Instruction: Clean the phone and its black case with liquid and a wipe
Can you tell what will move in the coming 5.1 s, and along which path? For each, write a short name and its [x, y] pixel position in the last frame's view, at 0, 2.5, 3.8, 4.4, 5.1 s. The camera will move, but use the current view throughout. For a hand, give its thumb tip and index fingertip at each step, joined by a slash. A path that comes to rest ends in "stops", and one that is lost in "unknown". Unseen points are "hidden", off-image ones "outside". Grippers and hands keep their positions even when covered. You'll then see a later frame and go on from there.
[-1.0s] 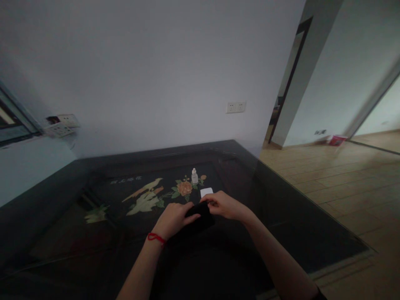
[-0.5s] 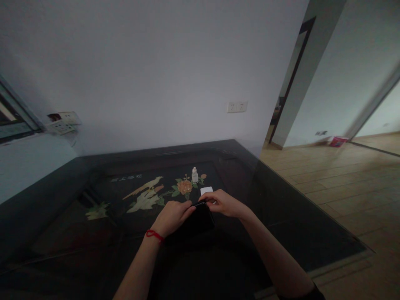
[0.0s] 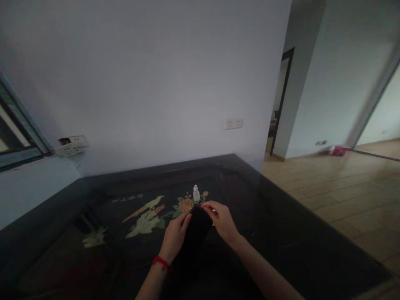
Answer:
black phone case with charm: [196, 228] hidden [179, 230] [180, 230] [175, 232]
black smartphone: [197, 226] [189, 235] [201, 234] [208, 227] [208, 227]
small clear bottle: [196, 196] [196, 196] [196, 196] [200, 190] [235, 209]
white dropper cap: [196, 188] [196, 188] [196, 188] [201, 182] [236, 199]
right hand: [205, 206]/[200, 208] [188, 205]/[194, 198] [196, 203]/[205, 196] [199, 193]/[202, 189] [233, 210]/[235, 205]

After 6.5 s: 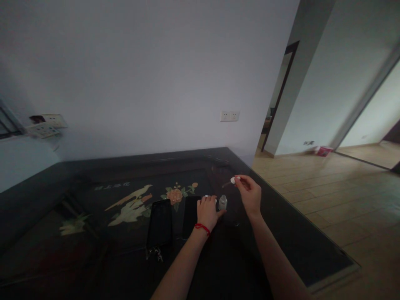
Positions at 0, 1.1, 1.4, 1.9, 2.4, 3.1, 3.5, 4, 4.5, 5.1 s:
black phone case with charm: [160, 223] [160, 223] [160, 223] [160, 223] [160, 223] [160, 223] [157, 223] [175, 217] [183, 228] [177, 225]
white square wipe: [209, 197] [209, 197] [209, 197] [209, 197] [202, 189] [199, 202] [201, 199] [192, 188] [186, 196] [176, 211]
white dropper cap: [234, 180] [221, 186] [231, 186] [224, 193] stops
left hand: [222, 209]/[216, 200] [209, 208]/[205, 201] [209, 208]/[205, 202] [207, 207]/[206, 203] [203, 192]/[197, 180] [151, 217]/[148, 219] [151, 213]/[152, 212] [170, 209]/[179, 205] [182, 215]/[189, 214] [173, 208]/[185, 206]
right hand: [234, 179]/[233, 178] [223, 183]/[222, 184] [233, 183]/[233, 184] [224, 193]/[222, 194] [224, 187]/[223, 184] [198, 198]/[198, 198] [201, 200]/[200, 194] [199, 195]/[193, 188] [192, 201]/[185, 197] [182, 213]/[171, 209]

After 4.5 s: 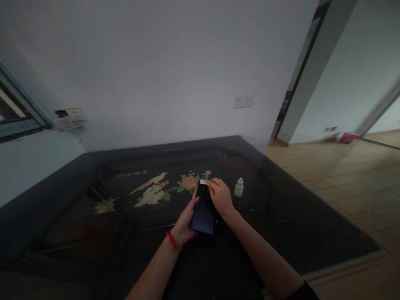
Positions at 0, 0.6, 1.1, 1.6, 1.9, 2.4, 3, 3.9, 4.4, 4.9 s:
black phone case with charm: [204, 209] [198, 206] [197, 202] [200, 203] [204, 204] [199, 206] [201, 203] [202, 206] hidden hidden
white square wipe: [204, 182] [196, 194] [199, 192] [201, 187] [203, 184] [198, 195] [201, 185] [201, 190] [201, 186] [217, 178]
left hand: [201, 198]/[207, 198] [192, 192]/[202, 190] [189, 190]/[192, 184] [195, 193]/[192, 186] [198, 196]/[195, 186] [190, 192]/[188, 184] [192, 193]/[192, 185] [193, 194]/[192, 183] unknown
right hand: [209, 186]/[202, 182] [200, 196]/[190, 193] [204, 195]/[194, 192] [207, 189]/[201, 186] [209, 188]/[200, 183] [204, 196]/[194, 195] [208, 189]/[197, 184] [208, 194]/[196, 190] [207, 189]/[199, 185] [216, 181]/[211, 177]

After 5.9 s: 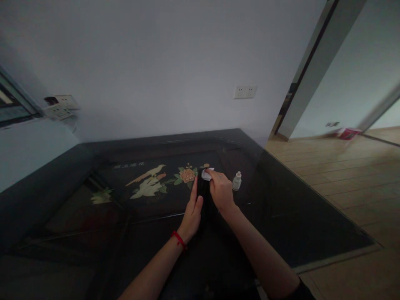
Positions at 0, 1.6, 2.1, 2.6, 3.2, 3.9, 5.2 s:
black phone case with charm: [205, 197] hidden [191, 193] [200, 197] [187, 187] [190, 194] [190, 202]
white square wipe: [207, 174] [183, 204] [190, 182] [198, 175] [186, 199] [193, 189] [191, 189]
right hand: [214, 178]/[204, 171] [185, 207]/[177, 203] [193, 192]/[184, 182] [201, 183]/[192, 173] [196, 198]/[182, 197] [200, 194]/[187, 188] [202, 192]/[186, 186]

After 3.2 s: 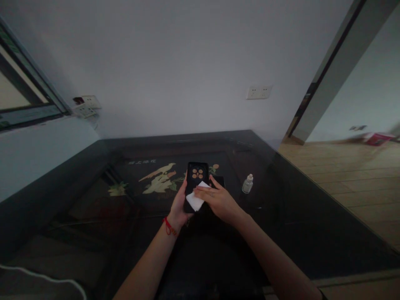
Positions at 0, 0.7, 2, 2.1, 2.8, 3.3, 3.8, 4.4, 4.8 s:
black phone case with charm: [197, 186] [200, 193] [200, 201] [196, 184] [189, 191] [196, 200] [201, 195] [202, 201] [193, 185]
white square wipe: [197, 197] [203, 188] [202, 188] [199, 193] [186, 212] [189, 184] [210, 166] [200, 175] [184, 195]
left hand: [189, 181]/[203, 180] [191, 181]/[201, 179] [200, 187]/[202, 180] [196, 186]/[199, 183] [183, 182]/[195, 181] [186, 180]/[200, 180] [192, 183]/[210, 183] [198, 186]/[208, 184] [180, 181]/[196, 182]
right hand: [206, 198]/[192, 196] [210, 194]/[197, 187] [212, 192]/[198, 185] [210, 196]/[194, 191] [194, 217]/[182, 210] [193, 190]/[186, 186] [215, 169]/[210, 168] [206, 182]/[197, 173] [192, 202]/[180, 195]

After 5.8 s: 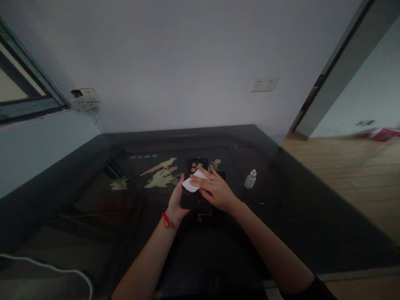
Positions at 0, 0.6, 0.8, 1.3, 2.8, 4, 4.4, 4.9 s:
black phone case with charm: [196, 192] [201, 190] [198, 189] [187, 178] [187, 184] [183, 186] stops
black smartphone: [221, 179] [221, 179] [221, 179] [221, 179] [221, 179] [213, 185] [222, 198] [215, 185]
white square wipe: [193, 182] [207, 163] [196, 176] [191, 184] [228, 175] [225, 179] [220, 171] [201, 190]
left hand: [186, 176]/[201, 173] [191, 177]/[207, 177] [191, 176]/[203, 174] [178, 174]/[192, 170] [198, 186]/[190, 172] [202, 177]/[204, 171] [206, 181]/[217, 177] [195, 177]/[210, 176]
right hand: [202, 189]/[188, 183] [214, 172]/[206, 161] [206, 180]/[196, 169] [200, 191]/[187, 186] [228, 173]/[226, 174] [226, 175]/[223, 174] [229, 176]/[220, 169] [208, 194]/[195, 192]

